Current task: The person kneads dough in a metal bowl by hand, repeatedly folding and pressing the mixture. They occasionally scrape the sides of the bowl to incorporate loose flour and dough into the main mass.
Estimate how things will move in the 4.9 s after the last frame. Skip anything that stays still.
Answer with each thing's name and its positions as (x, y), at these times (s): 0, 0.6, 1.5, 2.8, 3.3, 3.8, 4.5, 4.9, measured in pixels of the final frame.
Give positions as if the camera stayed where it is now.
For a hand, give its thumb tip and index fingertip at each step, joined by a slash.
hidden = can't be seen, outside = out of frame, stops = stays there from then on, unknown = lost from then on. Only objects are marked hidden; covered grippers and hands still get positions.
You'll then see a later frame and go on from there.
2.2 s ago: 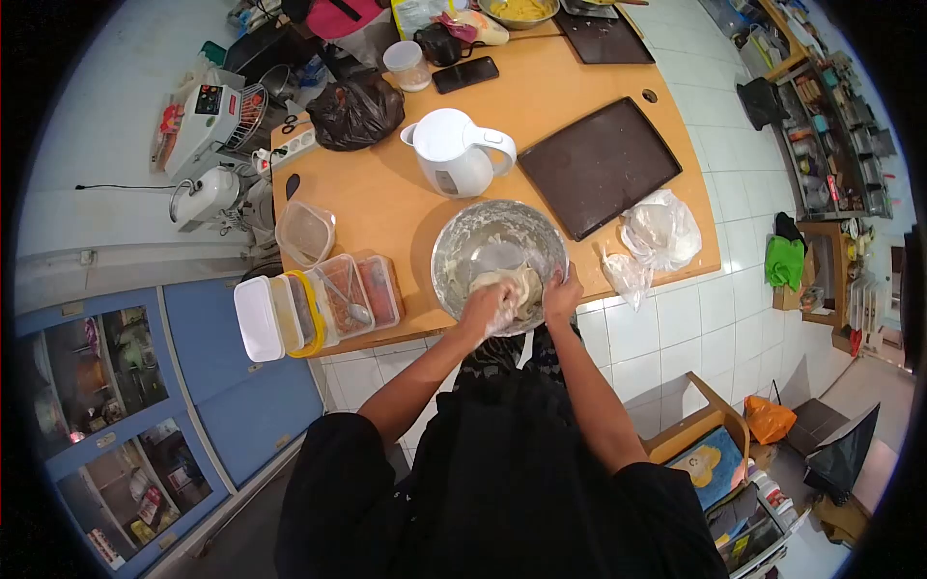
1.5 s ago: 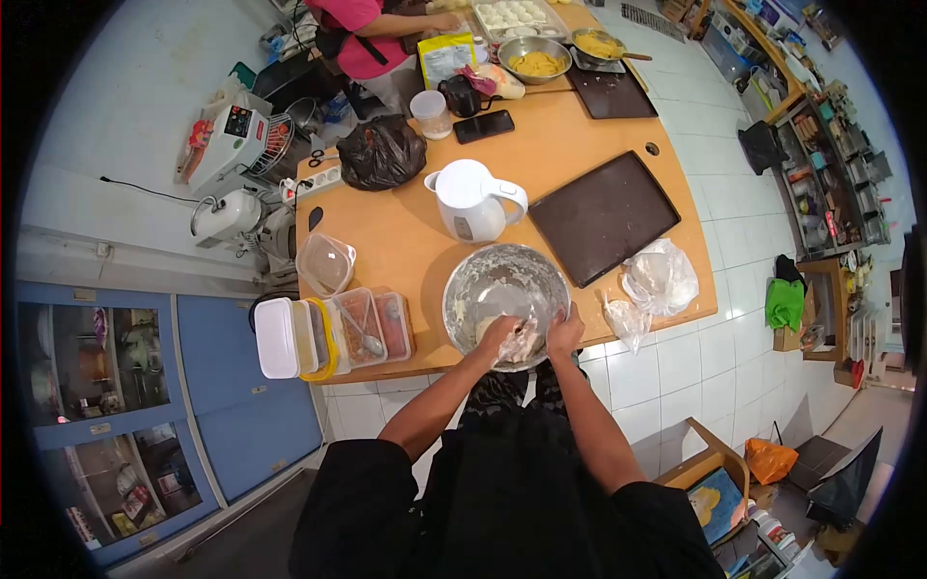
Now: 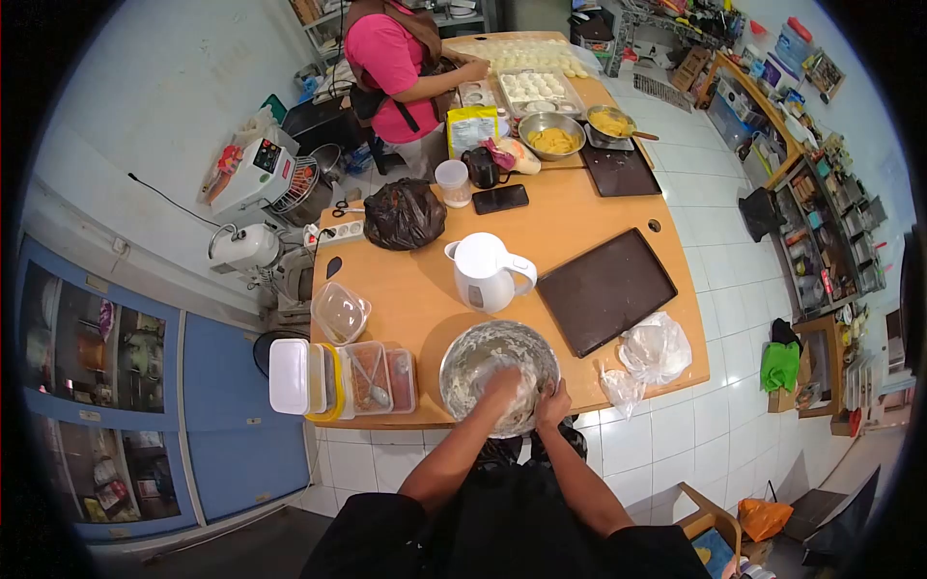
lump of dough: (507, 391) (514, 389) (510, 373) (505, 368) (504, 366) (491, 375) (501, 375) (502, 377)
left hand: (518, 379)/(514, 373) (499, 415)/(497, 407) (493, 380)/(498, 377) (510, 389)/(517, 373) (524, 367)/(524, 357) (508, 365)/(506, 350) (519, 387)/(518, 387) (530, 390)/(541, 373)

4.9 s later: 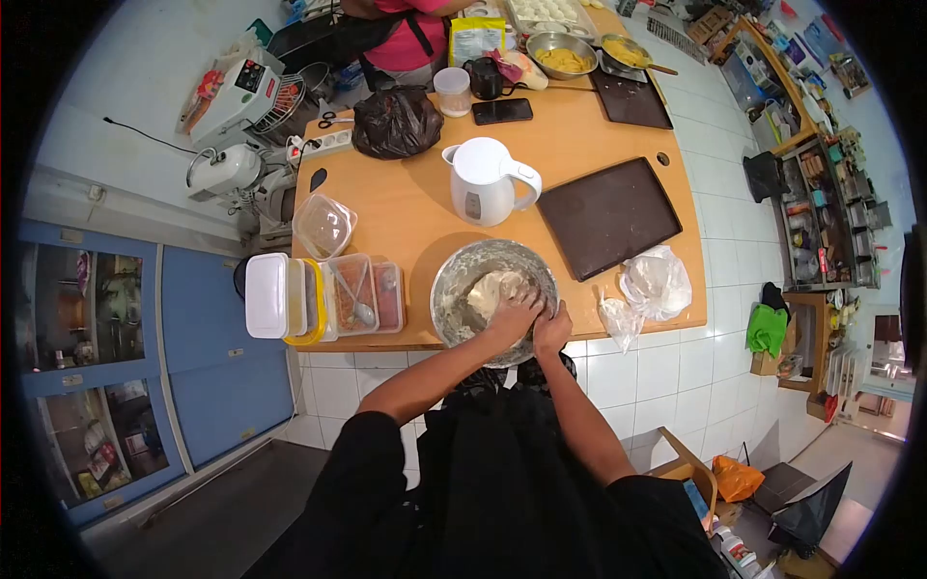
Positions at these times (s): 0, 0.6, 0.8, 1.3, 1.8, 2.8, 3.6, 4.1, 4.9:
lump of dough: (498, 295) (492, 299) (494, 296) (501, 285) (493, 293) (492, 298) (500, 284) (499, 298) (496, 314)
left hand: (528, 311)/(540, 293) (489, 297)/(493, 279) (485, 294)/(487, 272) (490, 282)/(490, 275) (504, 314)/(505, 298) (472, 280)/(471, 276) (485, 280)/(487, 272) (491, 302)/(488, 299) (496, 353)/(497, 347)

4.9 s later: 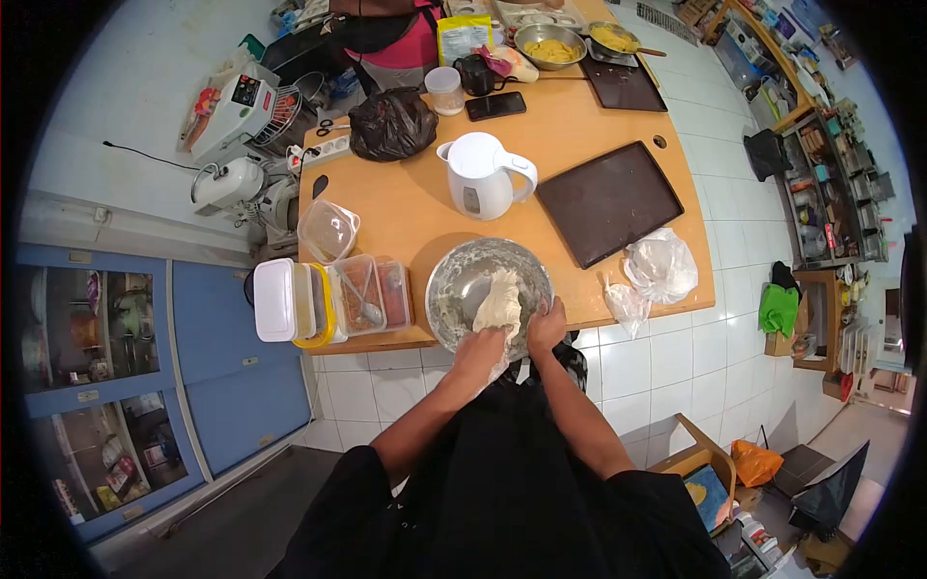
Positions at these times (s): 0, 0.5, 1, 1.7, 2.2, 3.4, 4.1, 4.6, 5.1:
left hand: (501, 344)/(502, 337) (506, 300)/(518, 280) (489, 276)/(488, 263) (495, 313)/(509, 285) (496, 313)/(497, 314) (492, 279)/(492, 276) (495, 345)/(501, 314) (500, 308)/(497, 287) (490, 279)/(492, 274)

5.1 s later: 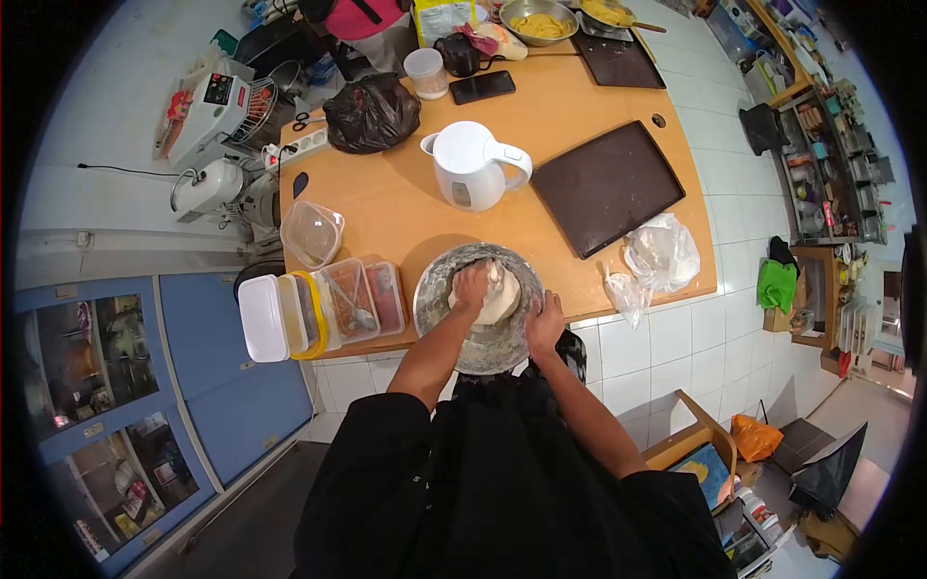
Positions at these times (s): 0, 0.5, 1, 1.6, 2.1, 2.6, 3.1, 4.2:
left hand: (485, 273)/(486, 267) (489, 321)/(493, 292) (490, 303)/(492, 286) (495, 342)/(494, 318) (510, 298)/(501, 280) (493, 265)/(491, 263) (501, 312)/(502, 290) (493, 306)/(494, 297)

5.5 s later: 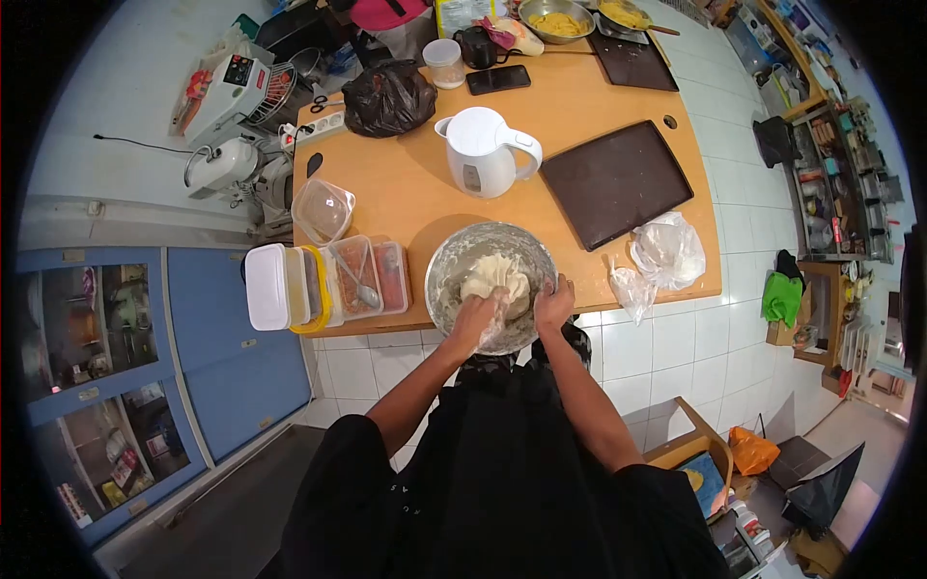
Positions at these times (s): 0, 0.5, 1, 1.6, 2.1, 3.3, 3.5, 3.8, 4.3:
left hand: (498, 303)/(497, 290) (513, 274)/(515, 265) (506, 252)/(505, 259) (523, 274)/(524, 268) (501, 305)/(495, 301) (506, 284)/(505, 276) (511, 293)/(509, 294) (510, 301)/(506, 304) (506, 244)/(502, 240)
right hand: (549, 282)/(557, 276) (539, 275)/(542, 265) (543, 277)/(550, 265) (545, 272)/(553, 261) (544, 269)/(548, 261) stops

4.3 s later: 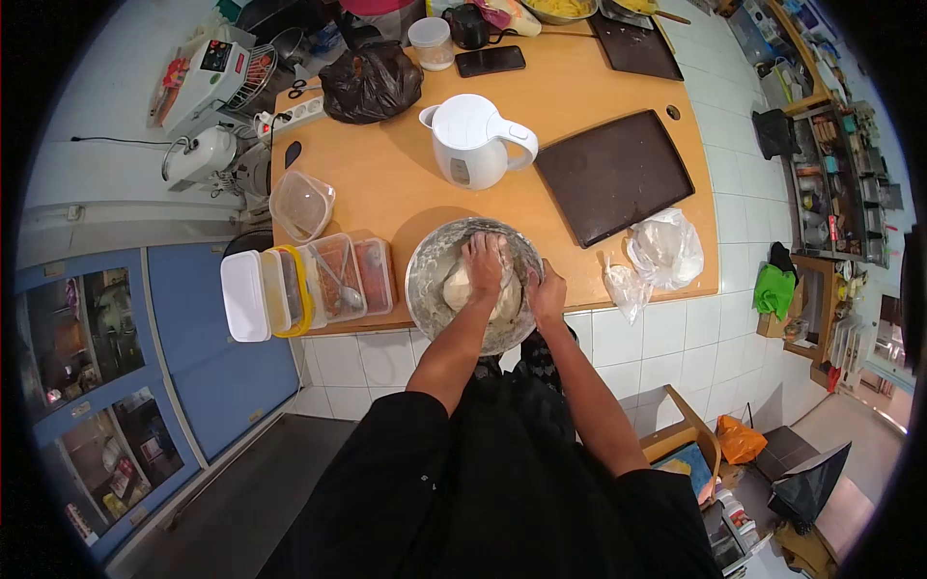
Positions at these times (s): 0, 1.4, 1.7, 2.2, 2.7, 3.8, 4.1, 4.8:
lump of dough: (481, 285) (474, 291) (476, 295) (473, 284) (490, 292) (488, 304) (492, 293) (498, 311)
left hand: (496, 240)/(492, 236) (501, 298)/(501, 291) (476, 308)/(469, 303) (500, 291)/(506, 279) (515, 293)/(520, 286) (493, 321)/(496, 308) (503, 283)/(507, 266) (501, 312)/(504, 301)
right hand: (532, 269)/(538, 264) (534, 268)/(540, 264) (535, 264)/(541, 260) (534, 256)/(541, 246) (548, 263)/(548, 255) (538, 242)/(541, 237) (534, 249)/(537, 241) (541, 251)/(542, 244)

